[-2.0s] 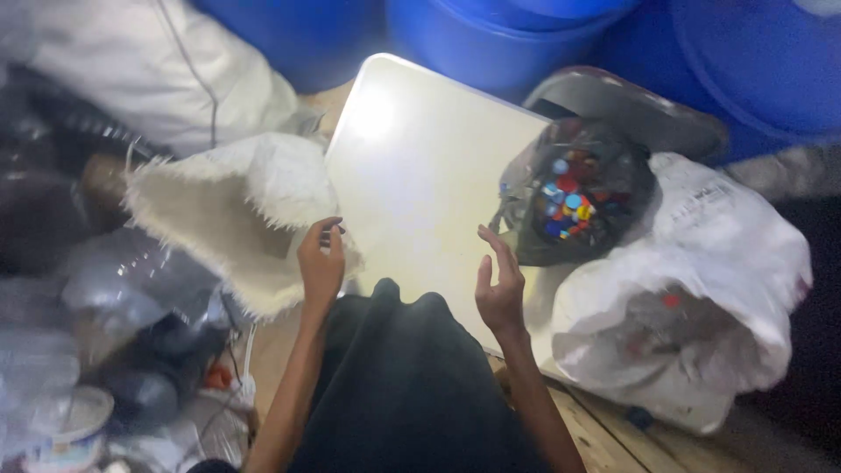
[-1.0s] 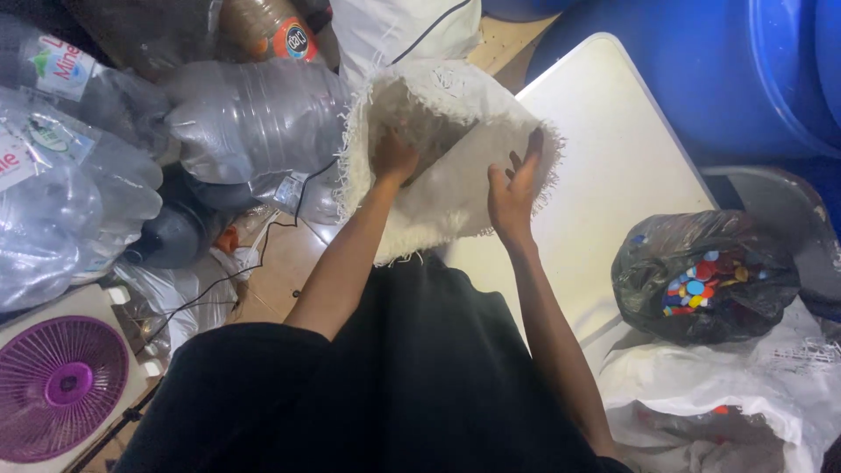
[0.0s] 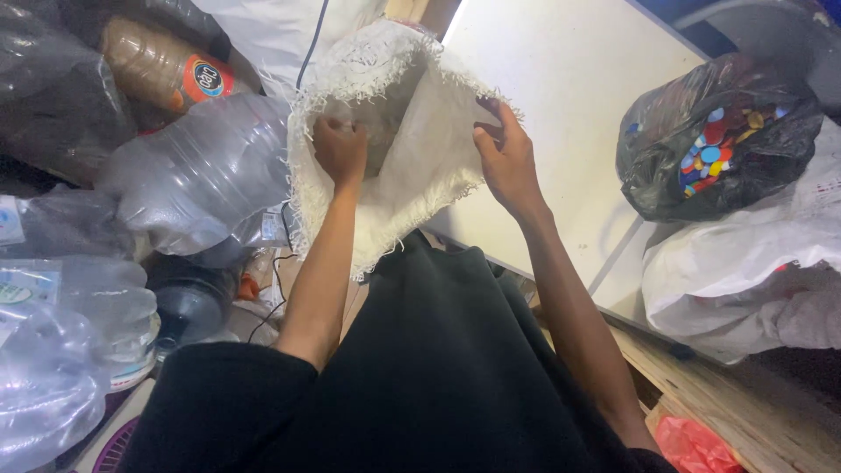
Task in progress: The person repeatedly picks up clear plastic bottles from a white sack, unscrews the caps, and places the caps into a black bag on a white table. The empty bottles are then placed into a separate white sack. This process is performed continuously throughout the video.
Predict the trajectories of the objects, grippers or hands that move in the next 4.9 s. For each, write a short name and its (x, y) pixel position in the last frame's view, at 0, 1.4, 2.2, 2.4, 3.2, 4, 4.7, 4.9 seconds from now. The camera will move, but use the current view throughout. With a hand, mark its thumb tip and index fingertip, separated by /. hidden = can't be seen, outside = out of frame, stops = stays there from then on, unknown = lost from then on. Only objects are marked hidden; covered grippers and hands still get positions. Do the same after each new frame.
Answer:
small clear plastic bottle: hidden (737, 277) (692, 228) (691, 224) (714, 266) (687, 302) (623, 331) (603, 338)
red bottle cap: hidden hidden (707, 206) (710, 205) (735, 259) (722, 307) (634, 341) (612, 349)
left hand: (358, 125)/(338, 125) (752, 272)/(751, 236) (718, 237)/(713, 208) (715, 232)/(709, 205) (741, 287)/(741, 258) (719, 325)/(711, 295) (634, 357)/(671, 357) (595, 345)/(631, 360)
right hand: (477, 131)/(486, 98) (714, 306)/(736, 259) (705, 209)/(722, 201) (707, 204)/(719, 199) (755, 277)/(753, 250) (733, 326)/(752, 299) (669, 335)/(628, 343) (649, 337)/(611, 358)

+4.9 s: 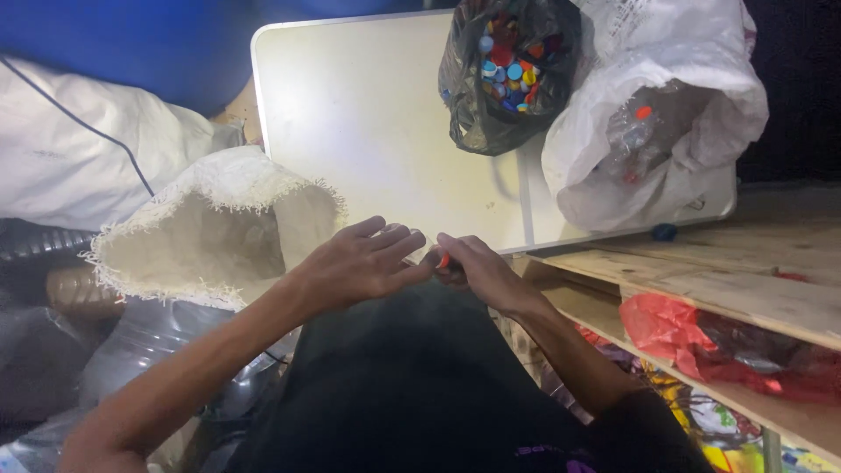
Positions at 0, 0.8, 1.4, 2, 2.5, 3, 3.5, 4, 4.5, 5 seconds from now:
small clear plastic bottle: (405, 260) (629, 232) (685, 159) hidden hidden hidden hidden hidden hidden hidden
red bottle cap: (443, 260) (625, 191) (715, 156) (658, 116) stops
small clear plastic bottle: hidden hidden hidden hidden hidden hidden hidden (242, 249) (377, 199) (426, 163)
left hand: (398, 270)/(424, 259) (600, 190)/(584, 166) (670, 104)/(659, 102) (527, 165)/(528, 153) (251, 242)/(244, 241) (231, 248)/(189, 252) (237, 239)/(200, 249) (233, 287)/(237, 269) (387, 234)/(360, 168) (448, 146)/(438, 128)
right hand: (445, 230)/(442, 268) (634, 243)/(631, 236) (703, 147)/(720, 148) (647, 148)/(676, 149) (438, 158)/(426, 154) (340, 218)/(328, 221) (306, 234)/(294, 236) (253, 256)/(264, 216) (365, 218)/(376, 142) (503, 120)/(498, 107)

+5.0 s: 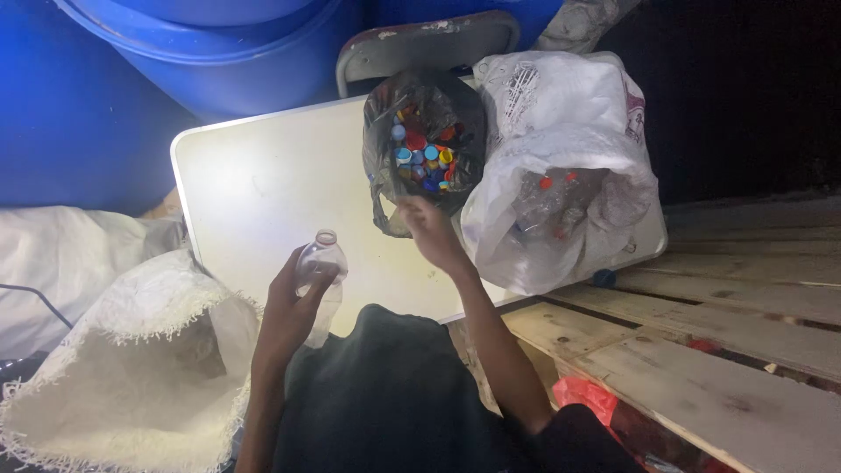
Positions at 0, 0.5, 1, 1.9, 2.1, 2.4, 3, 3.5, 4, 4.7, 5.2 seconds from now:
small clear plastic bottle: (317, 289) (311, 271) (295, 274) (292, 326) (279, 358) (287, 381) (322, 378) (367, 355) (507, 296) (539, 210) hidden
red bottle cap: hidden hidden (432, 145) (331, 296) (317, 326) (324, 355) (367, 357) (406, 339) (539, 251) hidden hidden
left hand: (334, 270)/(327, 249) (320, 247)/(316, 232) (306, 244)/(304, 233) (315, 324)/(305, 286) (304, 351)/(298, 313) (311, 381)/(296, 345) (334, 380)/(331, 345) (379, 362)/(384, 323) (513, 282)/(505, 243) (520, 229)/(509, 220) (505, 241)/(495, 228)
right hand: (404, 214)/(401, 200) (436, 148)/(442, 126) (427, 148)/(438, 136) (343, 310)/(329, 282) (332, 339)/(309, 312) (327, 360)/(329, 353) (364, 337)/(380, 366) (420, 319)/(412, 349) (475, 331)/(496, 293) (521, 230)/(550, 211) (510, 222)/(527, 198)

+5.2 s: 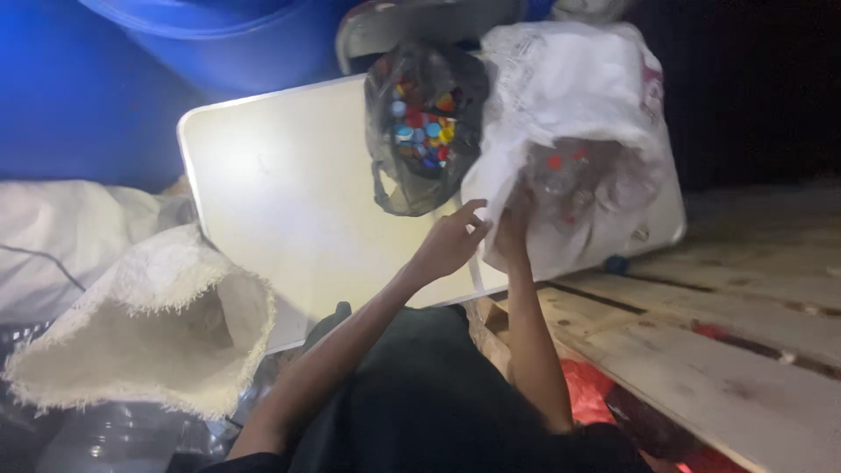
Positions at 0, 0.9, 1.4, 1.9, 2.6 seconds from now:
left hand: (485, 220)/(479, 207) (148, 360)/(180, 354) (233, 314)/(222, 312) (218, 297)/(217, 294) (138, 371)/(89, 352)
right hand: (508, 207)/(527, 183) (198, 374)/(182, 362) (159, 330)/(155, 313) (181, 348)/(184, 340) (152, 381)/(137, 335)

